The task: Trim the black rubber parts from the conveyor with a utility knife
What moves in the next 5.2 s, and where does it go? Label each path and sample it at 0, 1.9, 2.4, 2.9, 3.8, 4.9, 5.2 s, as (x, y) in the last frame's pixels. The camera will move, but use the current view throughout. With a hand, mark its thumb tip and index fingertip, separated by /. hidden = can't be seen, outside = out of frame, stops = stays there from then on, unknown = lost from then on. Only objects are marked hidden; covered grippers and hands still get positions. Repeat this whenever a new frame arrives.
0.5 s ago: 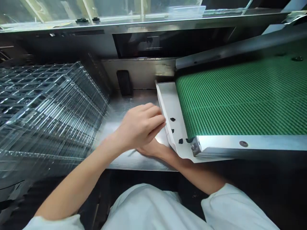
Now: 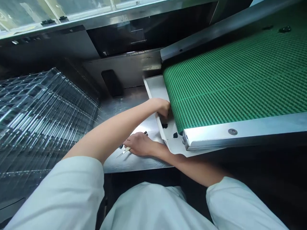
utility knife: (125, 151) (125, 151) hidden hidden (130, 152) (136, 122) (138, 121)
black rubber part: hidden hidden hidden hidden (122, 122) (121, 112) (124, 116)
left hand: (165, 121)/(168, 116) (166, 143)/(168, 145) (167, 148)/(167, 149) (151, 121)/(148, 125) (115, 113)/(118, 112) (122, 113)/(126, 110) (125, 114)/(129, 113)

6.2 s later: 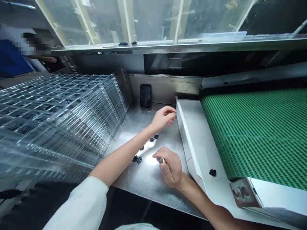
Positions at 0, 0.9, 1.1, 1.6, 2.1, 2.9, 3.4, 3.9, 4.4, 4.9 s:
utility knife: (161, 160) (177, 144) (172, 142) (162, 139) (160, 141) (163, 139) (151, 163) (152, 168) (158, 157) (172, 145)
black rubber part: hidden hidden (152, 127) (158, 136) (159, 136) (159, 137) (145, 129) hidden hidden hidden
black rubber part: hidden hidden hidden hidden hidden hidden hidden (147, 135) (148, 129) (161, 141)
left hand: (176, 116)/(176, 114) (174, 112)/(174, 113) (156, 126)/(157, 123) (157, 138)/(159, 133) (158, 139)/(160, 135) (157, 138)/(160, 136) (147, 127)/(147, 126) (147, 137)/(150, 132) (150, 131)/(149, 130) (161, 139)/(163, 140)
right hand: (164, 165)/(155, 159) (171, 145)/(166, 143) (168, 139)/(163, 140) (163, 141)/(161, 145) (163, 142)/(159, 146) (163, 141)/(161, 145) (154, 156)/(152, 157) (149, 160)/(149, 162) (154, 154)/(153, 151) (163, 142)/(165, 137)

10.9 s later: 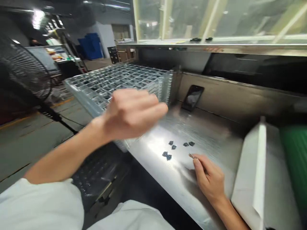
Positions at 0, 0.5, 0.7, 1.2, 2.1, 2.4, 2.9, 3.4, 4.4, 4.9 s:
utility knife: (192, 157) (189, 167) (189, 166) (228, 158) (226, 162) (228, 162) (227, 161) (210, 152) stops
black rubber part: (192, 144) (195, 143) (196, 143) (202, 144) (209, 153) (207, 153) (209, 151) (210, 147) stops
left hand: (159, 108)/(161, 109) (197, 147)/(193, 141) (197, 145)/(194, 141) (204, 149)/(207, 145) (210, 153)/(214, 154) (210, 145)/(213, 150) (211, 152)/(214, 152) (213, 150)/(215, 146) (210, 148)/(213, 146) (210, 148)/(213, 146)
right hand: (196, 160)/(192, 157) (193, 169)/(190, 165) (193, 169)/(189, 164) (221, 159)/(212, 156) (214, 153)/(209, 158) (214, 152)/(209, 157) (217, 154)/(217, 153) (213, 154)/(204, 157) stops

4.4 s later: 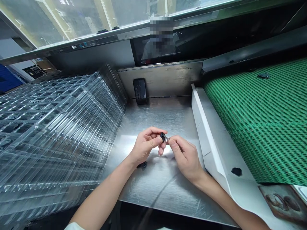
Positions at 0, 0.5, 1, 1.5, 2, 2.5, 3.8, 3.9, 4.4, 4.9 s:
utility knife: (167, 139) (167, 139) (169, 139) (180, 142) (181, 140) (175, 144) (180, 140) (181, 140) (181, 138) (169, 138)
black rubber part: (163, 137) (163, 137) (163, 137) (166, 140) (141, 130) hidden hidden hidden hidden hidden
black rubber part: hidden hidden hidden hidden (154, 140) (154, 139) (166, 140) (166, 140) (168, 137) (163, 134)
left hand: (163, 139)/(166, 134) (162, 139)/(166, 134) (163, 138)/(166, 134) (166, 143)/(169, 138) (144, 123)/(141, 127) (157, 140)/(151, 139) (165, 139)/(174, 134) (165, 140)/(175, 134) (169, 141)/(174, 135) (163, 134)/(168, 129)
right hand: (169, 142)/(167, 149) (169, 143)/(165, 150) (172, 141)/(167, 148) (168, 141)/(170, 146) (173, 141)/(170, 144) (168, 144)/(165, 147) (168, 140)/(167, 140) (169, 139)/(167, 140) (170, 138)/(170, 143) (172, 140)/(166, 144)

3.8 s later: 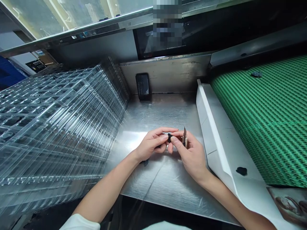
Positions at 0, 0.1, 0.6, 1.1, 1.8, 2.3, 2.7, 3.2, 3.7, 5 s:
utility knife: (185, 137) (185, 137) (186, 135) (172, 135) (169, 134) (169, 135) (169, 135) (171, 135) (177, 134) (181, 164)
black rubber part: (169, 137) (170, 137) (171, 134) (167, 130) (167, 130) (167, 131) (167, 131) (167, 132) (163, 128) hidden
left hand: (169, 136)/(178, 131) (169, 137)/(179, 131) (173, 138)/(178, 132) (167, 131)/(172, 125) (166, 132)/(172, 126) (167, 132)/(172, 127) (166, 133)/(172, 128) (165, 133)/(172, 128) (161, 128)/(168, 123) (244, 64)/(219, 82)
right hand: (172, 137)/(171, 137) (173, 136)/(171, 137) (174, 135)/(173, 140) (176, 137)/(169, 141) (171, 138)/(169, 143) (172, 139)/(169, 145) (172, 138)/(169, 145) (173, 138)/(169, 144) (179, 138)/(172, 141) (200, 175)/(178, 163)

